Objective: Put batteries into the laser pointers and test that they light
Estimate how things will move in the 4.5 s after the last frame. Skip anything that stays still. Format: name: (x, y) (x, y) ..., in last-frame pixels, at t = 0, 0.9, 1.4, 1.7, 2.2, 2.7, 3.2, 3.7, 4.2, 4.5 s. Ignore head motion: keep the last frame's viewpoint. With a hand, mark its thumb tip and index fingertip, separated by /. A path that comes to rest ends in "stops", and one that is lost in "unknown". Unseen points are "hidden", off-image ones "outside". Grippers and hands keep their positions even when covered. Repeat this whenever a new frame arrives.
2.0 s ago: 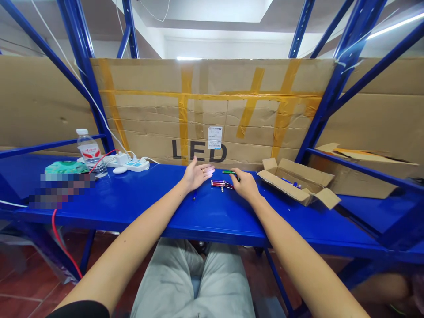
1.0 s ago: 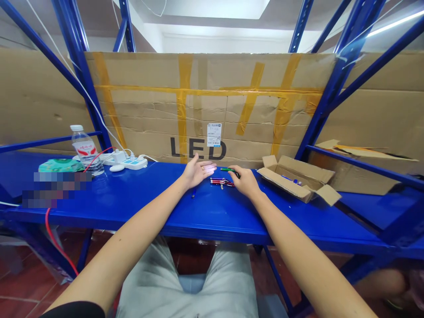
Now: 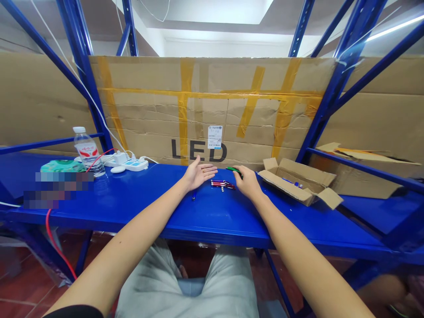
green laser pointer: (233, 170) (231, 170) (231, 171) (229, 172) (227, 176) (222, 175) (221, 174) (220, 178) stops
left hand: (198, 156)/(212, 163) (198, 155)/(213, 164) (199, 156)/(212, 163) (199, 155)/(212, 164) (199, 154)/(214, 163) (218, 177)/(220, 174) (213, 174)/(216, 173) (211, 177)/(215, 177) (213, 179)/(215, 179) (216, 180)/(219, 180)
right hand: (235, 171)/(230, 169) (234, 171)/(228, 171) (233, 173)/(228, 172) (232, 174)/(227, 173) (229, 177)/(223, 177) (225, 176)/(222, 171) (230, 177)/(228, 177) (230, 178)/(225, 177) (228, 181)/(225, 183) (228, 181)/(226, 184)

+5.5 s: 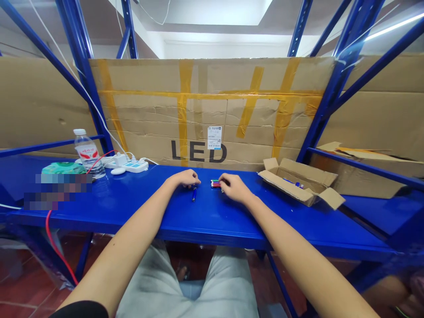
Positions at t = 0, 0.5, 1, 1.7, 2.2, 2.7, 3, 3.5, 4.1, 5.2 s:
blue laser pointer body: (194, 193) (206, 196) (238, 169) (233, 176) (230, 187) stops
left hand: (200, 185)/(196, 185) (203, 192)/(205, 192) (223, 190)/(223, 191) (219, 194)/(225, 193) (218, 194)/(220, 196) (217, 193)/(221, 195) (220, 189)/(221, 190) (225, 185)/(229, 186) (213, 194)/(214, 196) (225, 183)/(230, 183)
right hand: (221, 182)/(218, 184) (208, 207)/(212, 205) (240, 175)/(237, 172) (236, 181)/(233, 179) (229, 194)/(233, 189) (230, 194)/(227, 191) (230, 194)/(229, 191) (228, 192)/(228, 189) (235, 193)/(230, 192) (231, 192)/(227, 189)

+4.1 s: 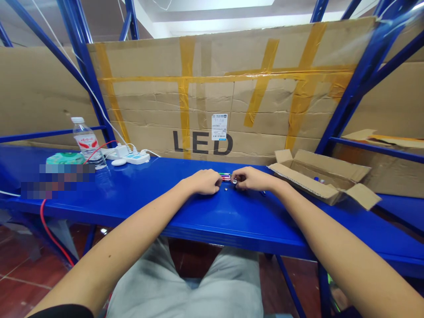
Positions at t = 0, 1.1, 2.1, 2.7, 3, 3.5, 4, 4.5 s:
blue laser pointer body: (234, 180) (233, 178) (233, 179) (231, 178) (229, 176) (227, 172) stops
left hand: (215, 188)/(217, 189) (229, 176)/(235, 175) (230, 178)/(233, 179) (214, 186)/(213, 188) (224, 171)/(223, 174) (228, 170)/(224, 171) (232, 173)/(225, 172) (230, 170)/(224, 172)
right hand: (241, 187)/(236, 186) (236, 186)/(231, 183) (232, 186)/(233, 183) (232, 185)/(233, 184) (231, 180)/(232, 181) (230, 174)/(223, 174) (232, 173)/(233, 171) (233, 171)/(230, 174)

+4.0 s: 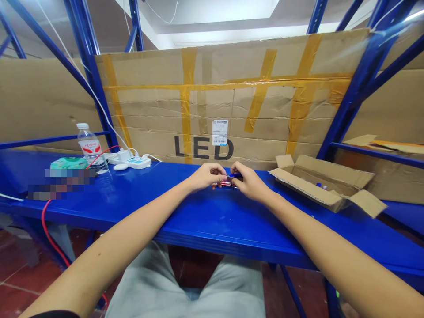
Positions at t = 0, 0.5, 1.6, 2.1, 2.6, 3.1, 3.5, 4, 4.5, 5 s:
blue laser pointer body: (229, 176) (229, 175) (228, 176) (228, 173) (229, 174) (224, 173) (224, 172) (225, 172) (216, 172) (216, 172)
blue laser pointer end cap: (264, 198) (264, 198) (264, 198) (264, 198) (264, 198) (264, 198) (260, 195) (243, 177) (232, 180) (222, 176)
left hand: (232, 178)/(226, 178) (230, 175)/(224, 177) (225, 176)/(226, 178) (224, 173)/(226, 174) (231, 189)/(233, 171) (228, 183)/(225, 163) (228, 184)/(226, 163) (228, 184)/(226, 164) (222, 177)/(222, 165) (226, 176)/(223, 169)
right hand: (232, 178)/(233, 176) (233, 177)/(230, 180) (230, 180)/(231, 179) (227, 177)/(231, 175) (223, 174)/(229, 175) (250, 177)/(257, 177) (259, 201)/(264, 198) (241, 179)/(237, 172) (232, 184)/(229, 174) (222, 182)/(217, 175)

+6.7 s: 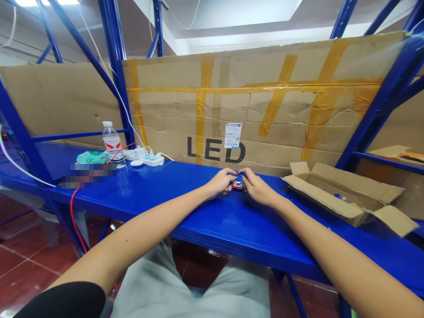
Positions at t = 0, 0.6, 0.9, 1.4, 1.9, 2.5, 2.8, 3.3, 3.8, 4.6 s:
blue laser pointer body: (237, 175) (238, 177) (238, 177) (236, 175) (236, 173) (238, 177) (249, 173) (249, 173) (243, 176) (238, 179)
left hand: (235, 178)/(238, 174) (239, 180)/(241, 174) (238, 181)/(241, 174) (236, 178)/(239, 174) (232, 171)/(232, 175) (234, 169)/(236, 176) (215, 157)/(230, 167) (219, 157)/(231, 168) (226, 158)/(239, 173) (235, 181)/(231, 177)
right hand: (242, 176)/(238, 175) (240, 177)/(237, 175) (241, 180)/(236, 175) (243, 183)/(236, 177) (246, 180)/(244, 176) (244, 177)/(243, 184) (255, 172)/(256, 179) (253, 173)/(255, 180) (248, 175)/(252, 182) (245, 181)/(244, 185)

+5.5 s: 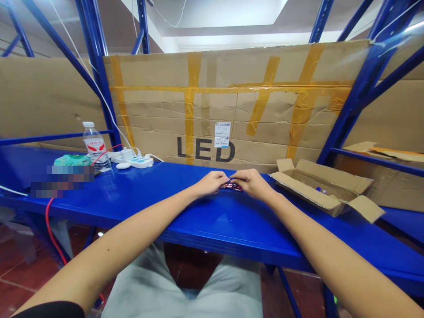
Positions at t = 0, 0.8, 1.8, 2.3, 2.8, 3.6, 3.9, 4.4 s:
left hand: (231, 178)/(226, 184) (228, 180)/(226, 184) (231, 182)/(229, 183) (231, 177)/(225, 185) (232, 181)/(232, 185) (229, 179)/(229, 185) (229, 181)/(229, 185) (226, 170)/(227, 170)
right hand: (232, 180)/(227, 183) (233, 178)/(226, 180) (235, 181)/(238, 189) (234, 176)/(231, 179) (237, 180)/(239, 187) (229, 178)/(240, 185) (229, 177)/(237, 185) (233, 171)/(241, 180)

